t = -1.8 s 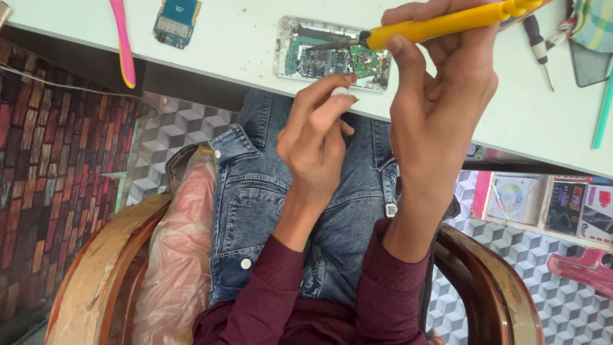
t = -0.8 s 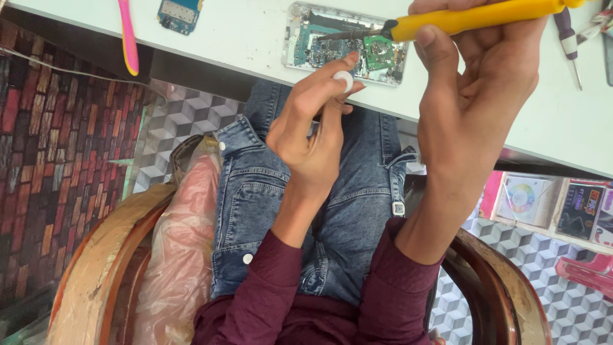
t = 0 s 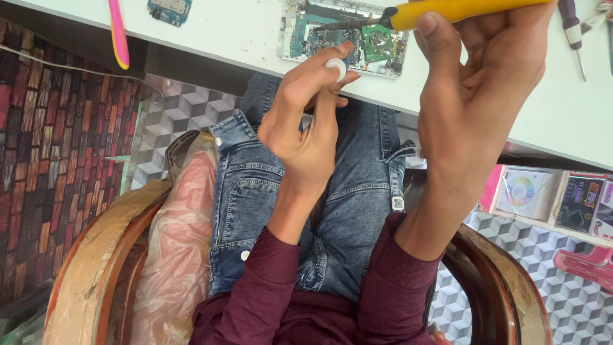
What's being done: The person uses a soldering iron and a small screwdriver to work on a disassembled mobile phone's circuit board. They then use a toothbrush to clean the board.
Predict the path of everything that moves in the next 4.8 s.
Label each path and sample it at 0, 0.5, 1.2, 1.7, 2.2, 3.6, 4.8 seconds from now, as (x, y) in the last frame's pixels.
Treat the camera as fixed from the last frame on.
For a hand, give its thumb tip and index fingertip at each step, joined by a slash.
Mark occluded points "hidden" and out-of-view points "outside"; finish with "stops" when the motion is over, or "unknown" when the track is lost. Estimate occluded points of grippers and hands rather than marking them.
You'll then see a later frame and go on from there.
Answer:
yellow soldering iron: (441, 11) (433, 12) (426, 13) hidden hidden (522, 10) (471, 9)
small blue screwdriver with white cap: (338, 68) (337, 65) (351, 62) (337, 41) (340, 44) (296, 52) (312, 38)
left hand: (332, 73)/(334, 66) (332, 71)/(334, 60) (351, 68)/(355, 60) (328, 55)/(329, 41) (333, 55)/(336, 44) (283, 61)/(275, 56) (302, 51)/(301, 26)
right hand: (430, 36)/(471, 5) (429, 34)/(466, 4) (426, 37)/(464, 1) (436, 41)/(475, 13) (440, 43)/(481, 8) (482, 3)/outside (482, 26)/(491, 11)

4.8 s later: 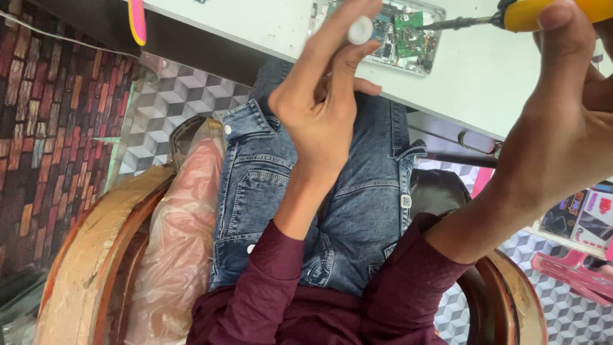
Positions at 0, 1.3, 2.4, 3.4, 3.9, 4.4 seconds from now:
yellow soldering iron: (532, 13) (587, 39) (577, 58) (586, 56) (576, 53) (567, 59)
small blue screwdriver with white cap: (362, 31) hidden (406, 49) (398, 44) (401, 41) (402, 37)
left hand: (348, 44)/(354, 17) (386, 60)/(423, 29) (380, 54)/(415, 8) (380, 43)/outside (374, 48)/outside (374, 42)/outside
right hand: (544, 32)/(550, 17) (534, 50)/(579, 29) (548, 62)/(588, 37) (542, 59)/(586, 38) (535, 56)/(581, 27) (529, 59)/(557, 42)

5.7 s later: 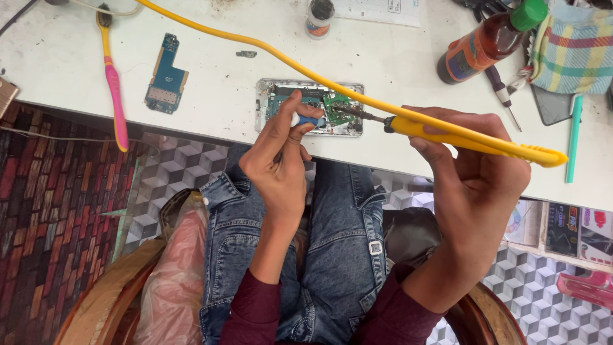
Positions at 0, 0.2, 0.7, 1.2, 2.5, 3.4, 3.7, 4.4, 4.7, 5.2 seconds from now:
right hand: (417, 136)/(436, 118) (417, 139)/(435, 121) (413, 137)/(435, 119) (409, 138)/(427, 124) (425, 130)/(445, 117) (411, 123)/(428, 116) (412, 124)/(430, 118) (421, 128)/(442, 125) stops

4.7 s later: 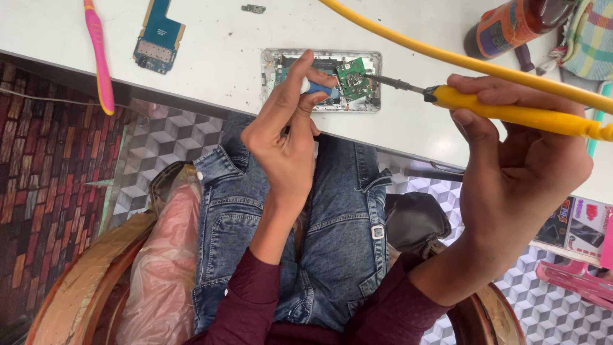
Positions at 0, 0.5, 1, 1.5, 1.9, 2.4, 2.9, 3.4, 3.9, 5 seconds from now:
yellow soldering iron: (488, 106) (483, 109) (483, 109) (488, 108) (479, 113) (483, 108) (478, 108) (474, 107) stops
right hand: (456, 106)/(485, 103) (459, 109)/(487, 105) (469, 114)/(494, 110) (476, 126)/(498, 120) (467, 126)/(492, 124) (480, 121)/(501, 113) (478, 123)/(497, 117) (476, 126)/(491, 119) (481, 128)/(494, 120) (481, 129)/(492, 119)

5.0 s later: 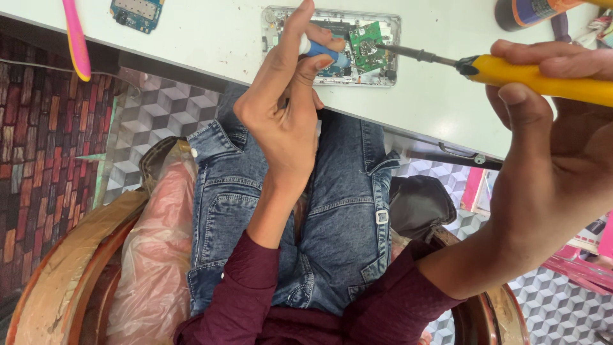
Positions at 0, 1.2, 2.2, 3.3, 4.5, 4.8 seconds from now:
yellow soldering iron: (512, 75) (512, 75) (533, 45) hidden hidden hidden
small blue screwdriver with white cap: (327, 53) (327, 53) outside (101, 56) (113, 37) outside
left hand: (313, 51)/(308, 9) (310, 49)/(304, 6) outside (103, 71)/(48, 44) (118, 56)/(57, 21) (213, 93)/(203, 89)
right hand: (515, 106)/(535, 93) (521, 108)/(539, 87) (487, 39)/(550, 45) unknown

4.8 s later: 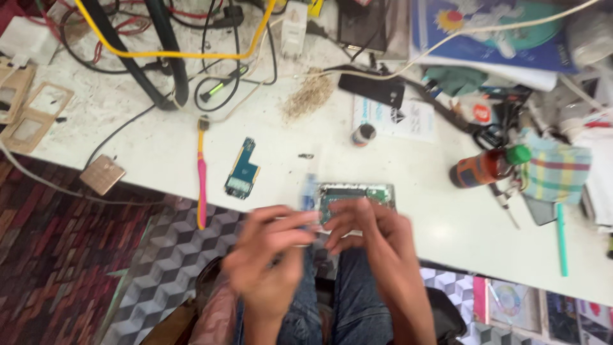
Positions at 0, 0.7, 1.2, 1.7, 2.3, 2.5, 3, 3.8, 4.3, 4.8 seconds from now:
small blue screwdriver with white cap: (309, 192) (417, 196) (425, 206) stops
pink and yellow toothbrush: (202, 172) (202, 172) (197, 167) (420, 224) (386, 239) (389, 240) (397, 240) (411, 237) (408, 229) (406, 193)
disassembled white phone: (354, 199) (354, 199) (354, 199) (354, 199) (354, 199) (354, 199) (354, 199) (344, 200) (349, 200) (341, 200)
left hand: (302, 231)/(304, 232) (212, 201)/(183, 186) (198, 216)/(203, 216) (392, 282)/(380, 274) (376, 229)/(361, 182) (373, 224)/(364, 182) (369, 224)/(361, 184) (366, 225)/(362, 185) (313, 208)/(318, 198) (334, 230)/(325, 196)
right hand: (362, 204)/(334, 215) (412, 212)/(407, 208) (423, 212)/(430, 212) (400, 242)/(379, 242) (398, 264)/(398, 245) (401, 263)/(402, 244) (411, 261)/(410, 243) (420, 260)/(421, 244) (404, 250)/(410, 241) (388, 219)/(408, 201)

